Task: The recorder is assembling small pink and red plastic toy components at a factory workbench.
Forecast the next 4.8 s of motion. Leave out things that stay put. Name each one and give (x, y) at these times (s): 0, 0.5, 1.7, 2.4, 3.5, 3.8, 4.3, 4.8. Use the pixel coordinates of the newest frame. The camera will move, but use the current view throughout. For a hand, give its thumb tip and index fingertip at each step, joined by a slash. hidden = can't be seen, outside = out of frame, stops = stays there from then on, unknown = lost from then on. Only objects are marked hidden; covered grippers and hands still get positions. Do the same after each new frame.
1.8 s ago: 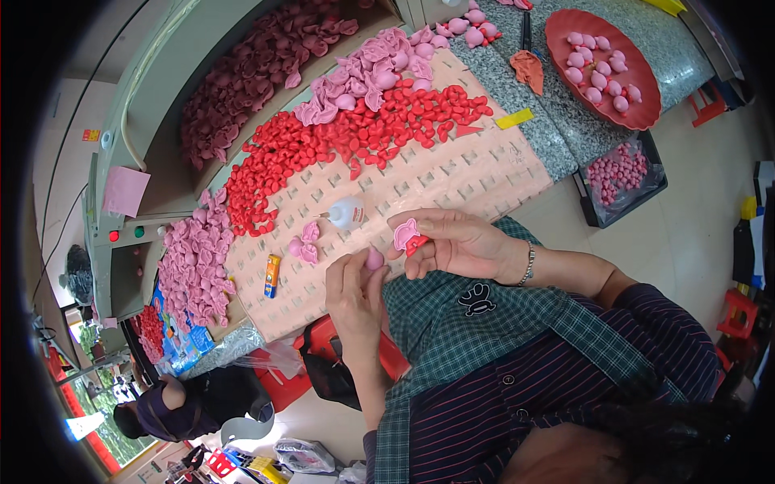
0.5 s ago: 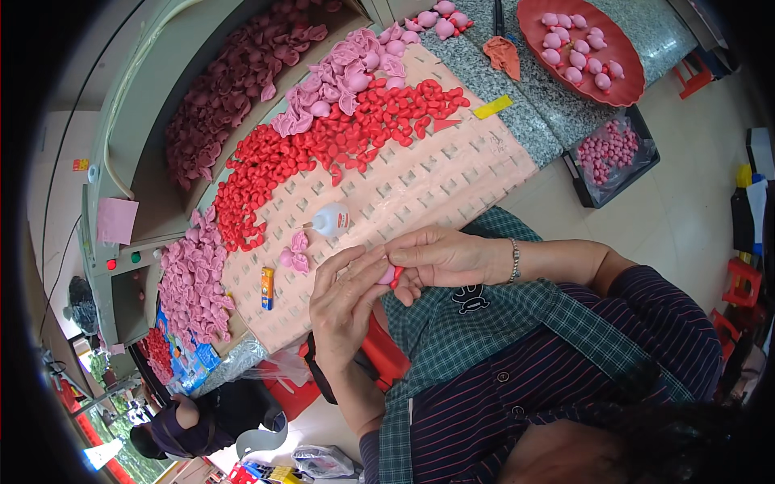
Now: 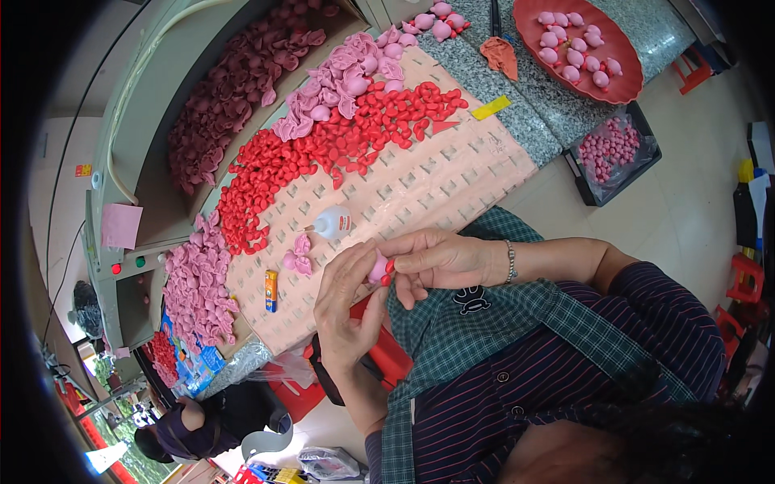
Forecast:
left hand: (384, 288)/(376, 255) (380, 268)/(365, 251) (387, 278)/(377, 273) (381, 269)/(383, 259) (393, 281)/(369, 272) (390, 288)/(367, 274) (392, 281)/(369, 273) (385, 289)/(367, 277)
right hand: (401, 259)/(371, 263) (394, 256)/(365, 259) (385, 258)/(382, 282) (395, 256)/(373, 259) (397, 270)/(370, 260) (396, 279)/(369, 272) (400, 274)/(370, 260) (399, 281)/(377, 275)

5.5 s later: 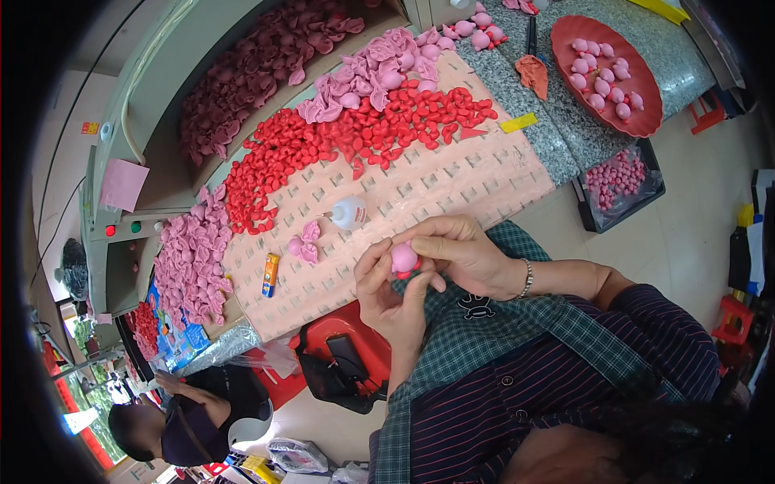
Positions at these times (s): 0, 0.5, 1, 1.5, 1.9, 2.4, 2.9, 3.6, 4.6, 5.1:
pink toy shell with red feet: (404, 260) (401, 268) (406, 257) (407, 267) (403, 278) (388, 281) (391, 276) (400, 261) (414, 259) (407, 261)
rounded pink shell half: (403, 257) (397, 262) (400, 253) (404, 263) (399, 273) (394, 280) (397, 276) (395, 258) (407, 257) (401, 258)
left hand: (420, 271)/(386, 259) (409, 273)/(381, 262) (412, 263)/(385, 255) (415, 270)/(392, 261) (417, 280)/(390, 272) (386, 291)/(385, 277) (385, 287)/(382, 275) (412, 270)/(385, 260) (411, 270)/(398, 263) (407, 269)/(392, 262)
right hand: (418, 244)/(397, 241) (415, 254)/(397, 250) (413, 260)/(392, 250) (421, 280)/(394, 255) (420, 292)/(393, 271) (404, 289)/(380, 268) (406, 281)/(389, 263) (413, 267)/(393, 251) stops

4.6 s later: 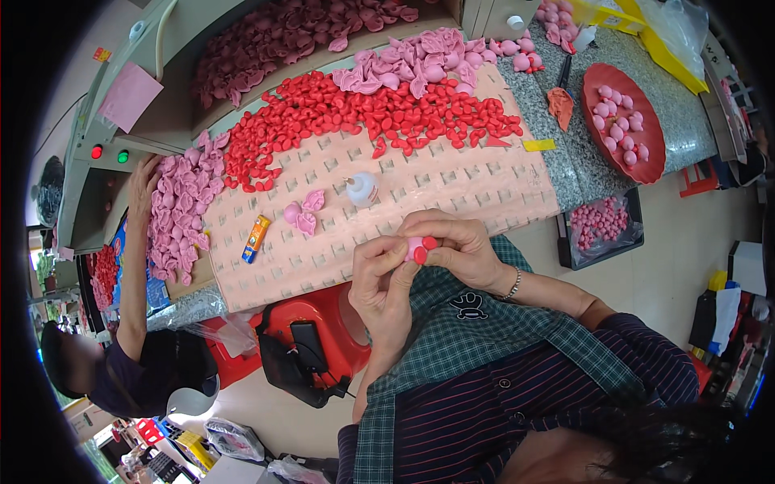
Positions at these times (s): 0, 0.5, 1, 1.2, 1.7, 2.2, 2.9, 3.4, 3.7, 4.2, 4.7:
pink toy shell with red feet: (420, 249) (412, 250) (402, 248) (399, 247) (399, 247) (405, 248) (592, 115) hidden hidden hidden hidden
rounded pink shell half: (414, 247) (407, 246) (397, 242) (396, 241) (400, 243) (408, 246) (595, 118) hidden hidden hidden hidden
left hand: (415, 261)/(405, 251) (408, 259)/(396, 249) (394, 258)/(384, 244) (393, 257)/(385, 243) (385, 255)/(383, 240) (403, 263)/(400, 230) (398, 245)/(391, 227) (400, 242)/(396, 227) (413, 245)/(412, 232) (419, 241)/(419, 230) (419, 243)/(421, 232)
right hand: (422, 258)/(405, 234) (417, 260)/(403, 237) (407, 260)/(397, 233) (407, 259)/(395, 233) (406, 260)/(397, 235) (411, 260)/(404, 236) (586, 127)/(602, 109) (511, 108)/(514, 89) (433, 61)/(433, 40) (441, 62)/(432, 47) (450, 121)/(439, 105)

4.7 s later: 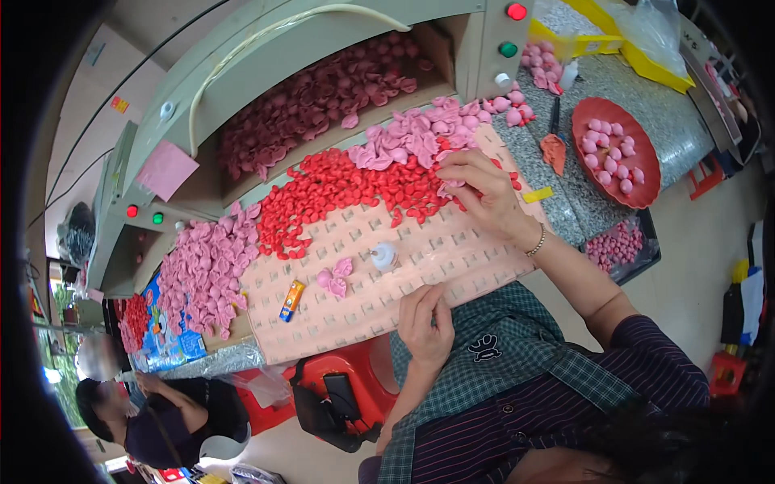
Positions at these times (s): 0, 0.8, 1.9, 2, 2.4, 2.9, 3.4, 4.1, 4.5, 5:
pink shell half: (452, 185) (480, 212) (467, 265) (468, 266) (460, 271) (453, 277) (451, 277) (458, 273) (457, 273) (444, 294)
red toy feet piece: hidden hidden (450, 277) (449, 278) (447, 280) (446, 282) (445, 281) (447, 281) (447, 279) (432, 294)
left hand: (439, 297)/(440, 288) (442, 248)/(441, 226) (452, 283)/(444, 261) (448, 285)/(441, 262) (448, 286)/(443, 267) (443, 286)/(439, 272) (445, 284)/(440, 274) (451, 291)/(434, 271) (452, 291)/(443, 277) (435, 303)/(418, 281)
right hand: (456, 187)/(445, 175) (476, 225)/(470, 200) (472, 267)/(459, 258) (470, 267)/(458, 259) (467, 273)/(458, 264) (464, 281)/(454, 275) (460, 284)/(450, 273) (460, 283)/(446, 276) (460, 283)/(447, 280) (448, 299)/(436, 276)

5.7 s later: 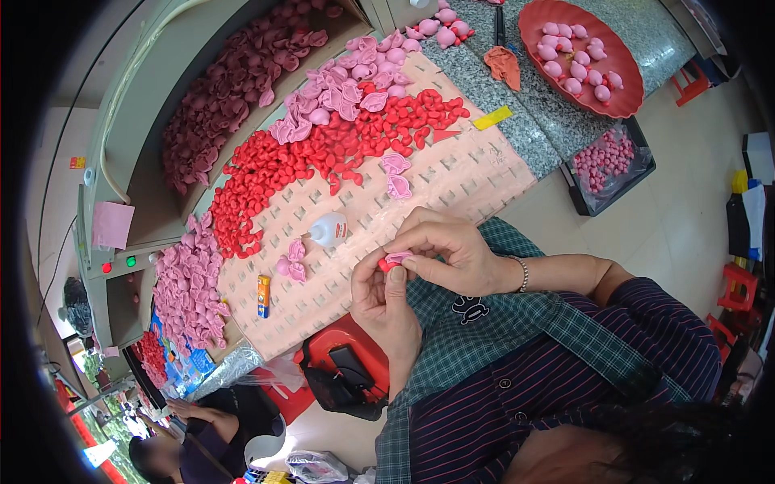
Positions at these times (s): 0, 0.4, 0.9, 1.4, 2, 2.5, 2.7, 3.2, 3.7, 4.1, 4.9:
pink shell half: (398, 258) (394, 257) (389, 256) (395, 261) (416, 208) (410, 203) (407, 205) (400, 209) hidden hidden (409, 217)
red toy feet piece: (386, 265) (384, 264) (378, 262) (381, 263) (415, 224) (411, 218) (409, 220) (402, 224) hidden hidden (412, 231)
left hand: (397, 266)/(379, 248) (392, 267)/(378, 249) (383, 265)/(371, 246) (385, 270)/(376, 249) (309, 417)/(321, 371) outside/(230, 472) outside outside outside outside (342, 235)/(300, 234)
right hand: (406, 263)/(390, 253) (404, 261)/(388, 254) (408, 265)/(383, 248) (406, 271)/(379, 252) (421, 214)/(393, 197) (417, 209)/(390, 189) (419, 208)/(393, 189) (418, 211)/(391, 190) (681, 420)/(722, 404) (684, 406)/(742, 378) (427, 215)/(393, 199)

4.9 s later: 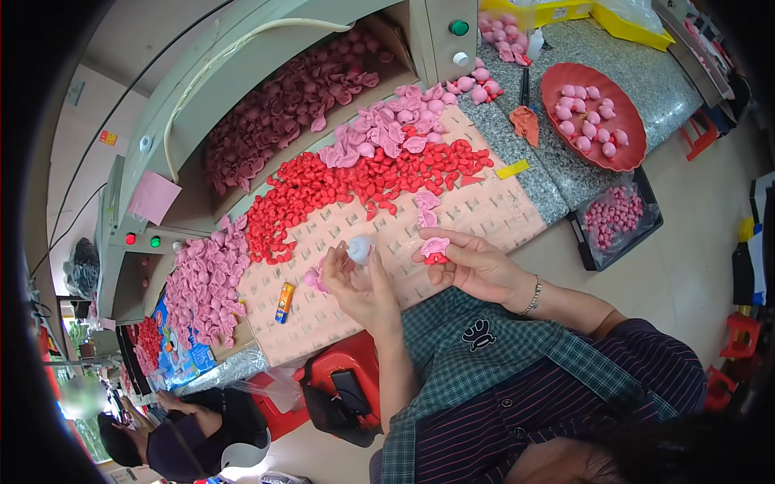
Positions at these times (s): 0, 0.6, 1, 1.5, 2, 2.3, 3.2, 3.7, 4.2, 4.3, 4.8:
pink shell half: (435, 247) (426, 243) (420, 249) (419, 250) (418, 249) (417, 250) (416, 258) stops
red toy feet piece: (436, 259) (429, 256) (425, 260) (424, 263) (424, 262) (423, 263) (423, 270) stops
white glue bottle: (360, 249) (383, 281) (379, 292) (364, 296) (368, 301) stops
left hand: (372, 256)/(335, 249) (389, 282)/(366, 258) (372, 297)/(376, 268) (352, 301)/(367, 273) (356, 301)/(363, 283) (369, 295)/(369, 283) (370, 292)/(364, 283) (365, 290)/(359, 283) stops
right hand: (451, 246)/(422, 230) (445, 242)/(413, 231) (439, 244)/(407, 237) (438, 247)/(406, 239) (436, 247)/(406, 239) (436, 246)/(404, 242) (432, 255)/(403, 249) (434, 252)/(409, 253) stops

